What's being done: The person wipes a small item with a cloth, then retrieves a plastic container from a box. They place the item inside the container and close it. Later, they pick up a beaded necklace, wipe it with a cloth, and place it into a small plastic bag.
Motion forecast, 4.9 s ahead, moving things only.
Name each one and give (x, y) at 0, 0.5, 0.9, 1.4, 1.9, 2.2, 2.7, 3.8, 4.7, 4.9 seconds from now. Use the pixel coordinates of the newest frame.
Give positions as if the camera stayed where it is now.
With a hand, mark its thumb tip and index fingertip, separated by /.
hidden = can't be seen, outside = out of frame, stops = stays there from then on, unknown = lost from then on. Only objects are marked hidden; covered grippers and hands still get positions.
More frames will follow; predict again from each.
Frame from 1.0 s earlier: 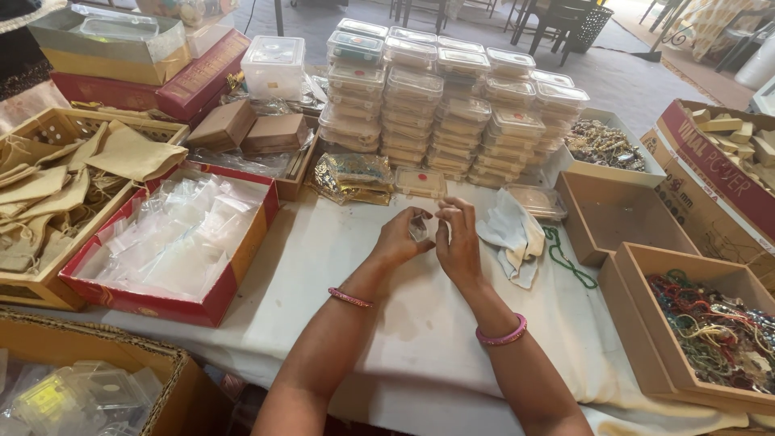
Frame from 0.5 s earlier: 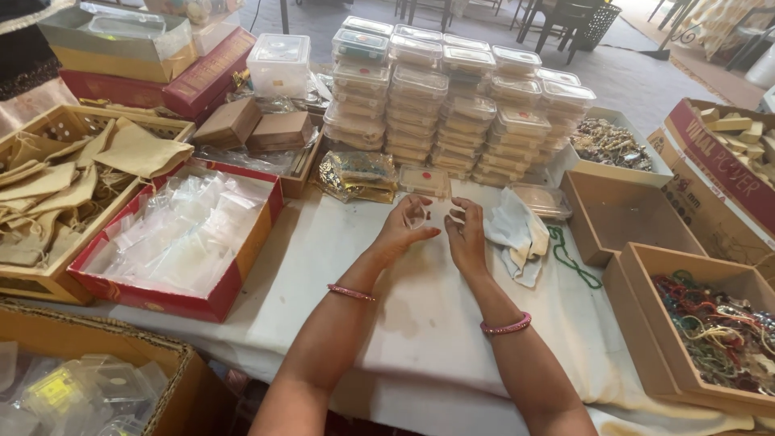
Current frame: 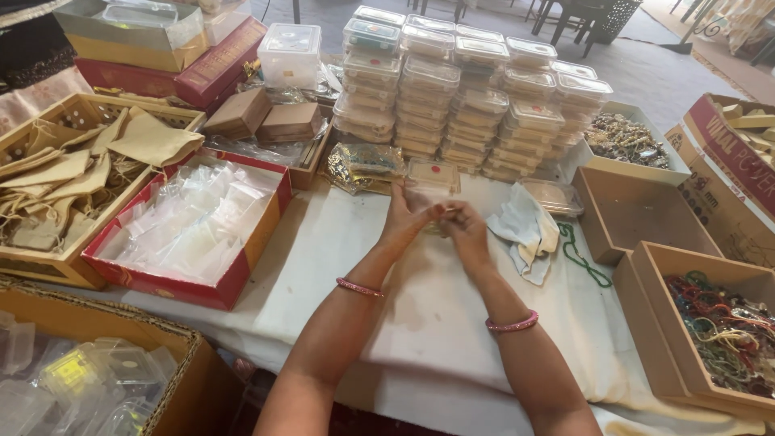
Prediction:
small clear plastic bag with green beaded item: (441, 219) (446, 231) (423, 225) (439, 227) stops
pale blue wiping cloth: (526, 231) (526, 231) (526, 231) (526, 231) (526, 231) (526, 231) (526, 231) (518, 210) (490, 223) (513, 220)
beige drawstring pouch: hidden hidden hidden hidden (81, 176) (80, 173) (297, 153) (363, 194) stops
left hand: (440, 208)/(414, 181) (423, 220)/(416, 202) (414, 211)/(412, 196) (194, 125)/(191, 112) (90, 197)/(88, 174) (65, 169)/(55, 137) (301, 111)/(307, 80) (411, 221)/(413, 211) (420, 232)/(404, 198) (418, 230)/(413, 204)
right hand: (440, 222)/(444, 204) (447, 234)/(450, 219) (424, 236)/(432, 207) (416, 243)/(425, 214) (421, 243)/(430, 214) (421, 244)/(430, 215) (410, 238)/(421, 211) (505, 224)/(517, 213) (482, 225)/(479, 221) (479, 215)/(482, 204)

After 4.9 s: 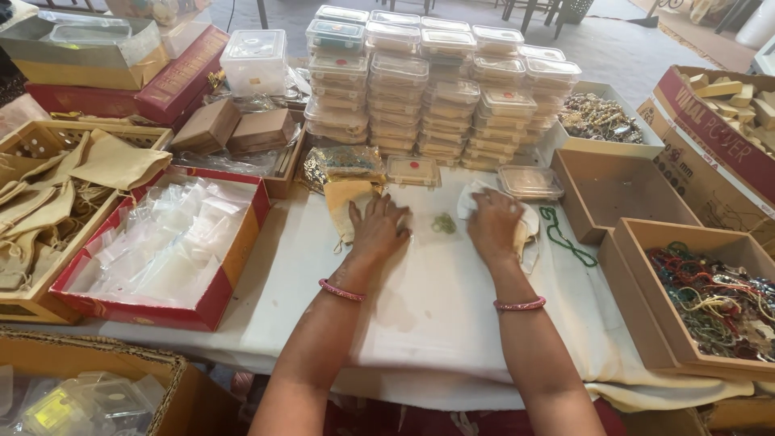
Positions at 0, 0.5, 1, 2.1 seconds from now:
small clear plastic bag with green beaded item: (442, 224) (427, 228) (442, 234) (422, 234)
beige drawstring pouch: (349, 201) (349, 202) (354, 197) (387, 219)
left hand: (409, 234)/(402, 207) (408, 224)/(402, 221) (391, 228)/(383, 216) (402, 211)/(397, 210)
right hand: (469, 213)/(471, 202) (428, 231)/(429, 222) (450, 226)/(456, 224) (423, 231)/(427, 226)

